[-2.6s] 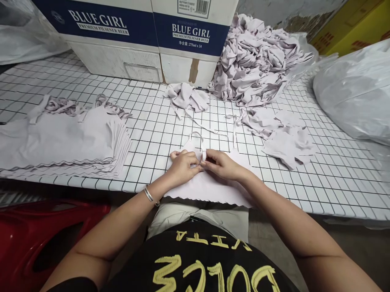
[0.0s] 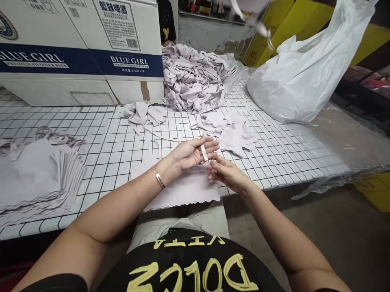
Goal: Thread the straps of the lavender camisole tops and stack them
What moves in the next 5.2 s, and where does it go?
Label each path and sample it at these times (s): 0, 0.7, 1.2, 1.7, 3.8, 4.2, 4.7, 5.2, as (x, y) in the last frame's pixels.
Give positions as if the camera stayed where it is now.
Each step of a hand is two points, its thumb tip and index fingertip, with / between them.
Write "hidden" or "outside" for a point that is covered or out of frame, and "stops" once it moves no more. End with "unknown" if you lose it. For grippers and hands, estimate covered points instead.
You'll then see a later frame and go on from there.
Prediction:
lavender camisole top: (177, 182) (175, 182) (173, 184) (173, 183) outside outside outside outside
left hand: (206, 140)/(212, 140) (192, 175)/(187, 173) (197, 172)/(193, 174) (197, 172)/(192, 176) outside outside outside outside
right hand: (209, 162)/(207, 160) (202, 154)/(205, 155) (198, 165)/(204, 167) (198, 167)/(202, 169) (58, 70)/(59, 69) (29, 174)/(29, 169) (48, 182)/(51, 176) (105, 169)/(101, 163)

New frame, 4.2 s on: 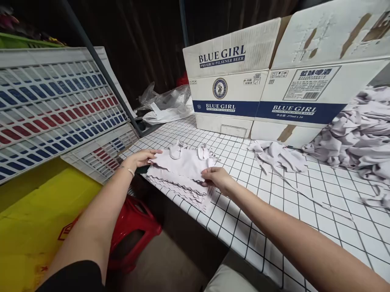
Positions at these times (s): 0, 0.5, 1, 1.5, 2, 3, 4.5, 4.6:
lavender camisole top: (277, 155) (277, 155) (277, 155) (281, 155) (276, 146) (348, 165) (330, 249) (322, 245)
left hand: (157, 158)/(162, 152) (164, 164)/(166, 157) (175, 131)/(171, 119) (284, 159)/(275, 154) (289, 128)/(285, 130) outside (303, 212)/(293, 197) (301, 213)/(291, 200)
right hand: (202, 175)/(204, 172) (205, 185)/(206, 181) (249, 201)/(244, 193) (375, 227)/(366, 221) (298, 199)/(294, 198) unknown

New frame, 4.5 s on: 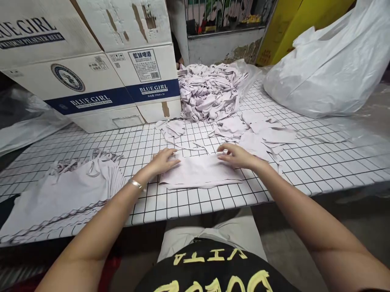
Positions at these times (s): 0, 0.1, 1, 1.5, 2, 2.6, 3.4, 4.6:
lavender camisole top: (200, 171) (199, 171) (159, 67) (194, 171) (197, 174) (189, 190) (193, 185) (193, 193)
right hand: (220, 158)/(220, 153) (217, 160)/(217, 154) (180, 117)/(186, 119) (201, 224)/(201, 224) (237, 182)/(231, 184) (169, 163)/(173, 160) (168, 118)/(168, 120) (193, 156)/(190, 152)

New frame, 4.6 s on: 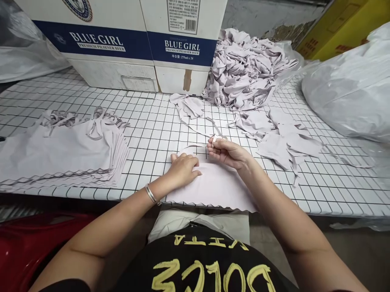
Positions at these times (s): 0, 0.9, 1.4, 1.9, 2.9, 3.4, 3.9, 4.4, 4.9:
lavender camisole top: (210, 187) (208, 186) (207, 186) (206, 188) (210, 179) (205, 179) (206, 177) (213, 183) (215, 182)
left hand: (202, 172)/(197, 169) (203, 170)/(201, 173) (201, 170)/(198, 174) (199, 172)/(198, 172) (182, 209)/(186, 181) (245, 215)/(252, 192) (247, 215)/(254, 193) (250, 151)/(260, 155) (251, 135)/(263, 141)
right hand: (213, 144)/(211, 140) (205, 167)/(208, 165) (205, 167)/(206, 166) (196, 159)/(195, 153) (216, 123)/(219, 124) (224, 137)/(228, 131) (233, 106)/(234, 104) (268, 176)/(270, 169) (245, 170)/(244, 162)

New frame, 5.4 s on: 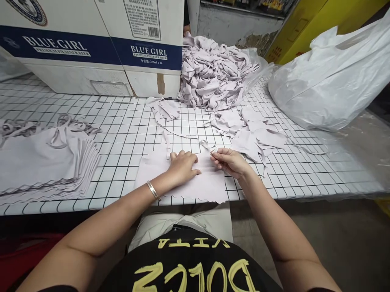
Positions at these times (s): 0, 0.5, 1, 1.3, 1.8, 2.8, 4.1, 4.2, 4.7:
left hand: (202, 171)/(196, 165) (204, 170)/(198, 171) (203, 170)/(198, 172) (202, 170)/(197, 172) (203, 170)/(197, 172) (201, 170)/(196, 173) (201, 170)/(199, 168) (196, 173)/(195, 158) (148, 178)/(138, 183)
right hand: (214, 153)/(216, 156) (206, 163)/(209, 165) (205, 166)/(207, 168) (204, 166)/(207, 168) (205, 164)/(208, 167) (205, 166)/(208, 168) (195, 148)/(201, 144) (200, 138)/(208, 135) (219, 182)/(229, 186)

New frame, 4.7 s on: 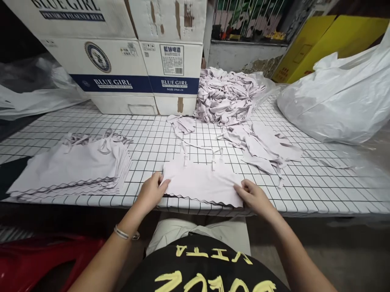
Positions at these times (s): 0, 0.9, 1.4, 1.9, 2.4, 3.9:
lavender camisole top: (202, 182) (86, 152) (87, 164) (100, 160) (88, 160) (88, 160)
lavender camisole top: (236, 135) (236, 135) (236, 135) (236, 135) (236, 135) (219, 144)
left hand: (171, 180)/(163, 184) (19, 158)/(27, 146) (40, 169)/(28, 158) (53, 162)/(77, 154) (119, 175)/(116, 156) (221, 141)/(217, 141)
right hand: (234, 187)/(245, 193) (99, 149)/(99, 145) (105, 163)/(105, 159) (108, 147)/(112, 142) (107, 115)/(115, 113) (237, 123)/(238, 118)

